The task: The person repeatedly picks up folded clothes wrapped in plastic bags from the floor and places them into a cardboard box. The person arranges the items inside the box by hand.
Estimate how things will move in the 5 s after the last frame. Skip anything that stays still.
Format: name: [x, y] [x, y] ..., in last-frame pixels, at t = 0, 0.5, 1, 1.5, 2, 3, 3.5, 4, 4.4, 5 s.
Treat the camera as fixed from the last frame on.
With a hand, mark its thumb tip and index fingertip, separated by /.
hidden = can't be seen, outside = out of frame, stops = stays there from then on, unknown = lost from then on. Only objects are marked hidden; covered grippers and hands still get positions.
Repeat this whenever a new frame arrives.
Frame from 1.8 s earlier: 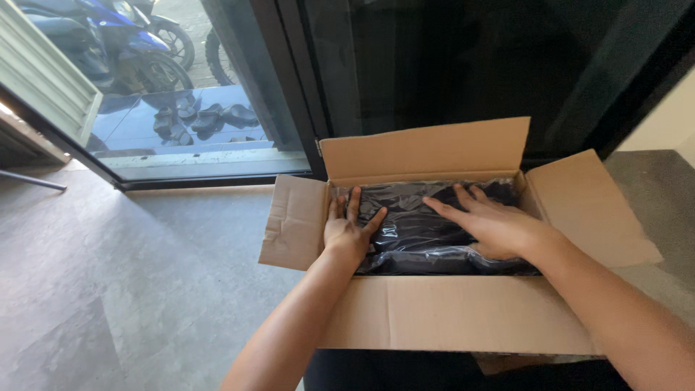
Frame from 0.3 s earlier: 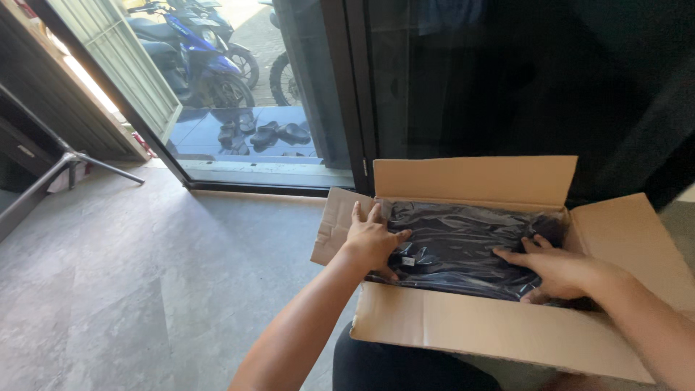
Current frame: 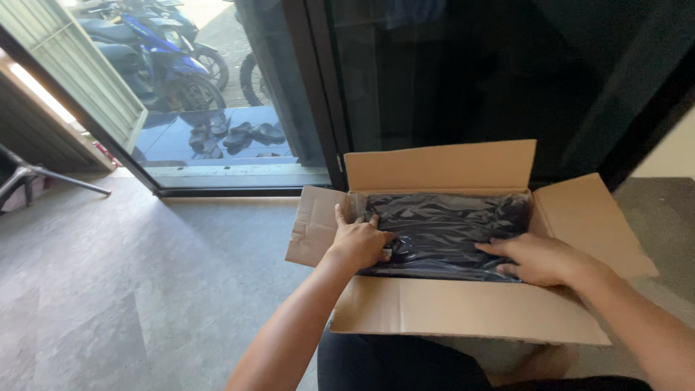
black garment in clear plastic bag: hidden hidden outside outside outside outside outside outside outside [492, 227]
left hand: [390, 257]/[398, 235] [575, 310]/[582, 277] outside outside outside outside outside outside [619, 237]/[623, 214] [382, 208]/[387, 186]
right hand: [498, 268]/[475, 245] outside/[694, 291] outside outside outside outside outside outside outside [584, 229]/[582, 206]

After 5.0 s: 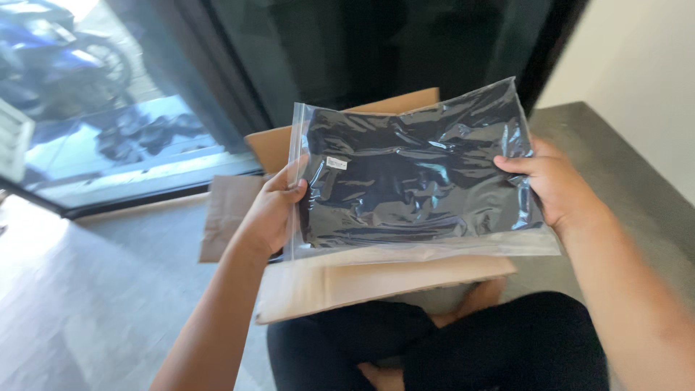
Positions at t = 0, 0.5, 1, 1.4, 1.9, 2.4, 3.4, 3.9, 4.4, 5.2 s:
black garment in clear plastic bag: [413, 179] [374, 193] [360, 200] [367, 203] [363, 202] [366, 210] [371, 202] [371, 195] stops
left hand: [305, 182]/[308, 157] [284, 211]/[259, 171] [320, 257]/[318, 206] [327, 232]/[320, 196] [312, 260]/[316, 190] [318, 260]/[324, 198] [332, 233]/[340, 204] [535, 269]/[542, 243] [694, 386]/[687, 367] [633, 366]/[633, 355]
right hand: [495, 163]/[492, 141] [425, 171]/[442, 126] [405, 235]/[397, 192] [409, 227]/[390, 171] [420, 244]/[392, 180] [422, 247]/[394, 187] [416, 216]/[398, 193] [555, 216]/[555, 206] outside outside

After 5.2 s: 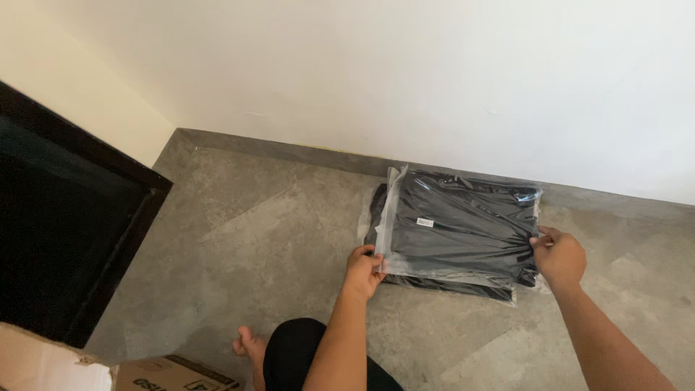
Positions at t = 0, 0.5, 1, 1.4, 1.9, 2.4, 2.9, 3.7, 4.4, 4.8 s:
black garment in clear plastic bag: [462, 226] [457, 242] [458, 247] [427, 237] [312, 232] [75, 356] outside outside outside outside
left hand: [379, 257]/[375, 248] [378, 238]/[386, 243] [380, 250]/[381, 234] [345, 234]/[348, 219] [203, 269]/[206, 226] outside outside outside outside outside
right hand: [533, 240]/[539, 229] [524, 239]/[534, 242] [528, 241]/[528, 228] [496, 225]/[495, 206] [397, 185]/[392, 167] [211, 201]/[197, 169] [36, 331]/outside outside outside outside

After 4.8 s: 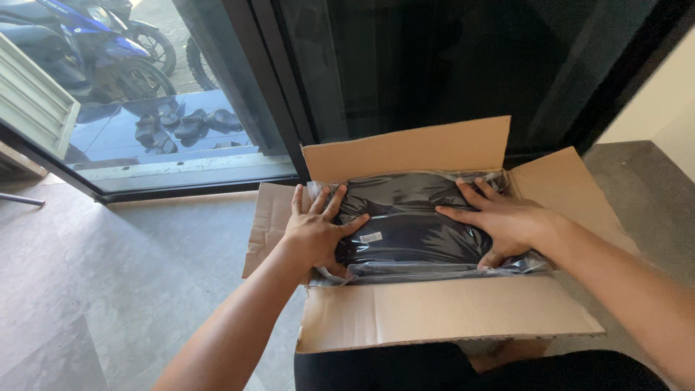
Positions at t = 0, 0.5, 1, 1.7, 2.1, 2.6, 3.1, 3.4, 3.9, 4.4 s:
black garment in clear plastic bag: [415, 226] [414, 227] [414, 228] [454, 240] stops
left hand: [347, 283]/[369, 217] [349, 276]/[370, 220] [357, 267]/[368, 226] [419, 236]/[423, 216] outside outside outside outside outside outside
right hand: [483, 275]/[441, 209] [481, 268]/[444, 212] [473, 266]/[438, 249] [518, 252]/[503, 221] outside outside outside outside outside outside

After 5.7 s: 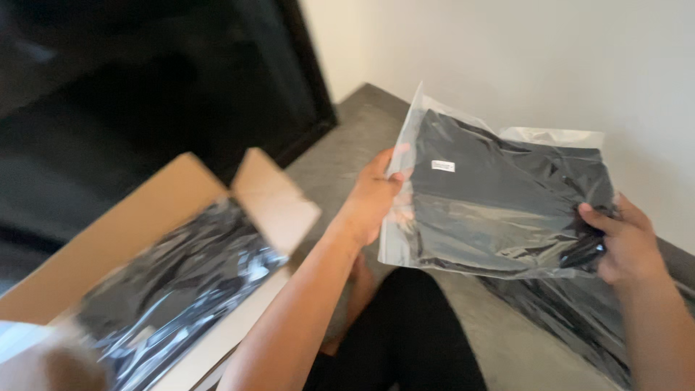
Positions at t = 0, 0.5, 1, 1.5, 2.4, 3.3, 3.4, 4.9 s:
black garment in clear plastic bag: [500, 198] [329, 189] [224, 245] [225, 257] [233, 264] [231, 252] [232, 251] [178, 274]
left hand: [401, 174]/[409, 149] [190, 243]/[190, 212] [88, 358]/[76, 325] [96, 355]/[59, 320] [171, 359]/[134, 295] [170, 355]/[132, 294] [166, 356]/[127, 296] [386, 281]/[387, 270]
right hand: [578, 210]/[588, 198] [394, 154]/[397, 137] [242, 202]/[236, 181] [230, 224]/[223, 166] [255, 293]/[199, 251] [224, 297]/[178, 312] [226, 296]/[181, 311] [503, 243]/[498, 237]

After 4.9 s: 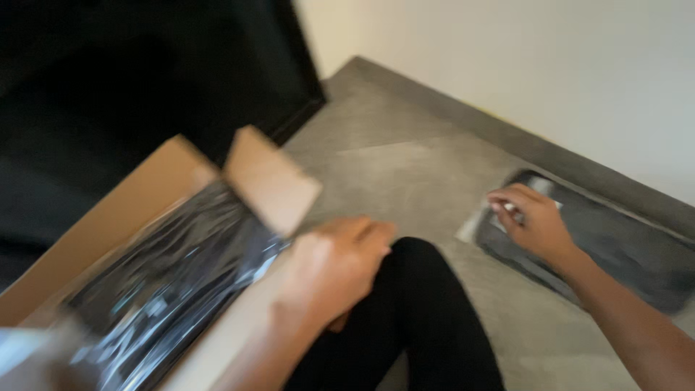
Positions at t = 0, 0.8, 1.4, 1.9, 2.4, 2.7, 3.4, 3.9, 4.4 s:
black garment in clear plastic bag: [603, 248] [617, 220] [632, 204] [646, 147] [587, 205] [583, 218] [592, 220] [584, 217] [570, 223]
left hand: [383, 253]/[383, 242] [526, 214]/[505, 201] [523, 198]/[521, 199] [532, 133]/[533, 106] [476, 226]/[488, 207] [483, 220]/[462, 202] [478, 213]/[487, 216] [480, 217]/[482, 216] [478, 211]/[476, 209]
right hand: [496, 206]/[490, 201] [680, 266]/outside outside outside [647, 253]/[651, 252] [660, 258]/[686, 265] [662, 264]/[694, 255] [512, 184]/[484, 174] [508, 164]/[510, 160]

